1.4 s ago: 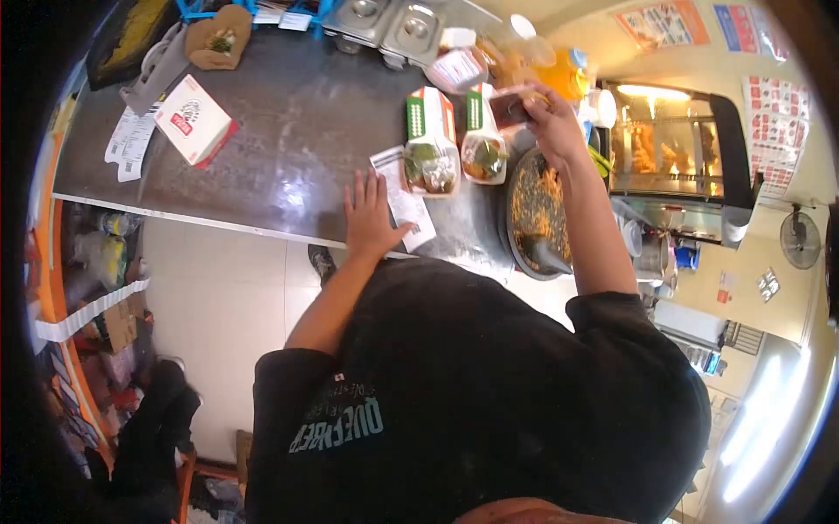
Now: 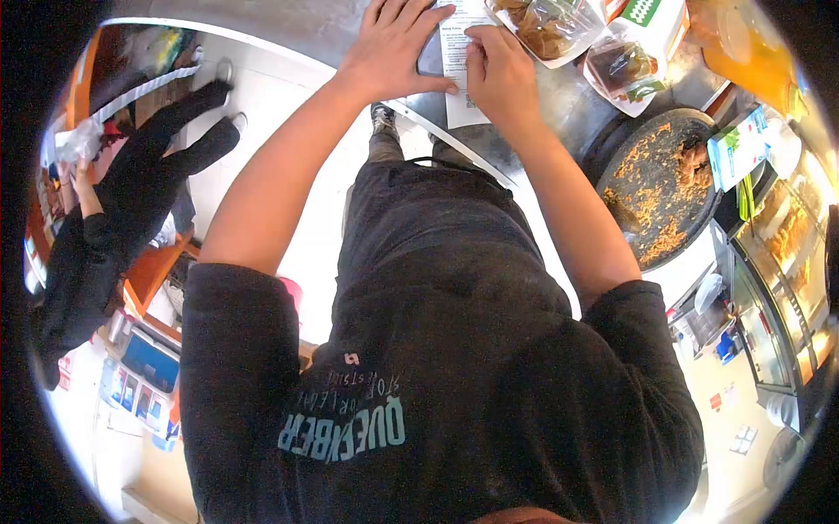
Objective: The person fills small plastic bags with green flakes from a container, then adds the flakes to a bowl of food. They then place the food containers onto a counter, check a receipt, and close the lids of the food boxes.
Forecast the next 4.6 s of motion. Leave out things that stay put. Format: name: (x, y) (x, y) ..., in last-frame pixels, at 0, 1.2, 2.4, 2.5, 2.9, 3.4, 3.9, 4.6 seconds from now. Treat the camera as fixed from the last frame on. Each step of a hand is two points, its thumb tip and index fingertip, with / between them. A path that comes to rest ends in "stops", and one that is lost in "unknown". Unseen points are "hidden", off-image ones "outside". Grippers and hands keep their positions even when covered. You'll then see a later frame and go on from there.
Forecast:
white, green and orange takeaway box: (551, 24) (551, 24) (551, 24) (551, 24) (551, 24) (551, 24) (551, 24) (492, 26)
white printed receipt: (465, 59) (465, 59) (465, 59) (465, 59) (465, 59) (465, 59) outside outside
left hand: (450, 86)/(447, 3) (446, 79)/(443, 3) (447, 83)/(443, 4) (447, 79)/(443, 1) (449, 83)/(443, 4) (452, 66)/outside outside (406, 8)/outside
right hand: (471, 50)/(471, 35) (480, 68)/(472, 47) (470, 90)/(459, 66) (479, 90)/(468, 66) (465, 94)/(455, 70) (602, 65)/(616, 47) (539, 79)/(535, 74) (445, 80)/(449, 49)

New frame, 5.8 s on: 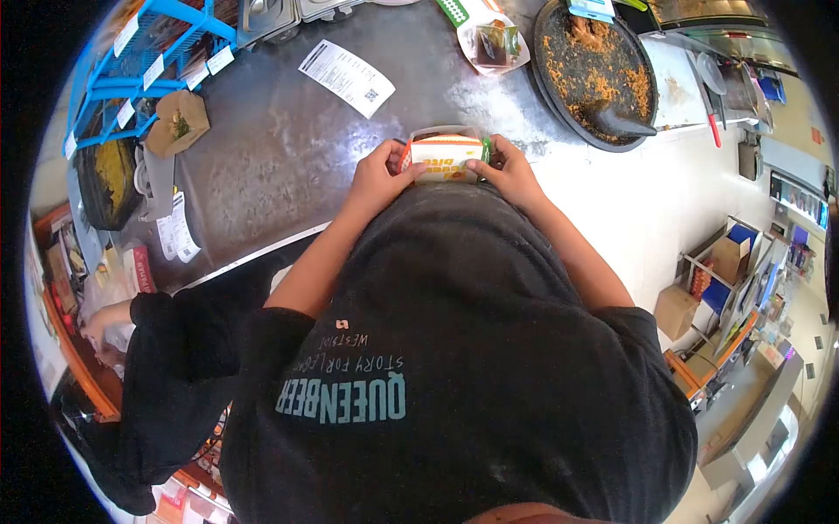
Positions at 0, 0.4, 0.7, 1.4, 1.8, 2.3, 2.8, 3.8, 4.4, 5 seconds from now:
white, green and orange takeaway box: (447, 155) (442, 156) (437, 150) (453, 149) (331, 169) (187, 180) stops
white, green and orange takeaway box: (488, 34) (488, 34) (488, 34) (488, 34) (488, 34) (469, 21) (470, 128) (459, 146) (459, 134) (425, 145)
small clear packet of dark red sauce: (494, 46) (494, 46) (494, 46) (494, 46) (494, 46) (479, 73) (463, 102) hidden hidden hidden
left hand: (425, 166)/(407, 153) (420, 171)/(416, 139) (417, 154)/(414, 146) (459, 163)/(459, 112) (352, 181)/(338, 131) (372, 121)/(360, 73) (439, 180)/(453, 159) (446, 144)/(444, 129) (459, 155)/(461, 97) (393, 146)/(356, 99)
right hand: (470, 164)/(480, 151) (460, 147)/(462, 137) (451, 137)/(452, 136) (458, 143)/(464, 105) (485, 138)/(489, 113) (435, 32)/(447, 15) (507, 182)/(503, 163) (478, 121)/(470, 125) (469, 105)/(468, 104) (424, 140)/(427, 98)

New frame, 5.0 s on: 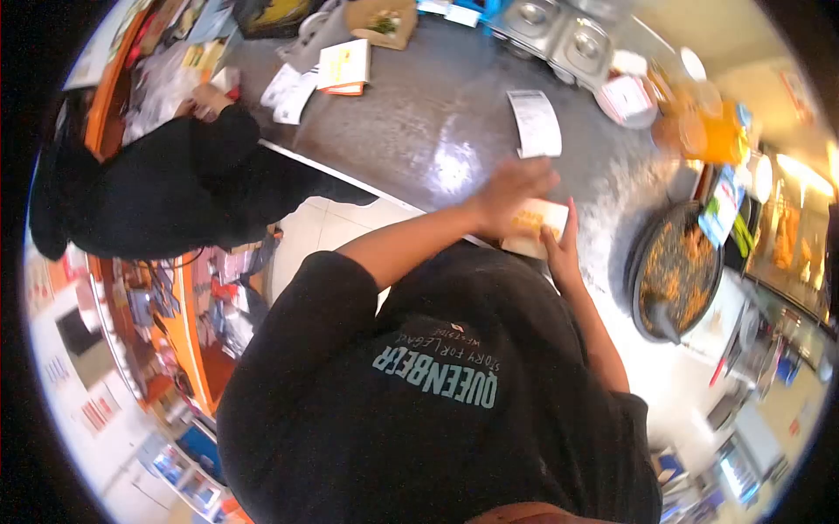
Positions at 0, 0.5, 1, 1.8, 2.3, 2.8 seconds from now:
white, green and orange takeaway box: (343, 67) (385, 83) (461, 78) (466, 98) (488, 101) (480, 94)
white, green and orange takeaway box: (535, 225) (542, 174) (533, 121) (475, 69) (485, 72) (471, 70)
white printed receipt: (535, 123) (535, 123) (535, 123) (540, 151) (522, 150) (493, 129)
left hand: (528, 213)/(541, 161) (407, 106)/(378, 75) (480, 109)/(457, 75) (463, 95)/(489, 53) (489, 92)/(465, 55) (488, 121)/(430, 60)
right hand: (546, 226)/(571, 200) (552, 172)/(570, 145) (548, 124)/(556, 111) (532, 138)/(551, 113) (533, 150)/(544, 126) (496, 149)/(502, 147)

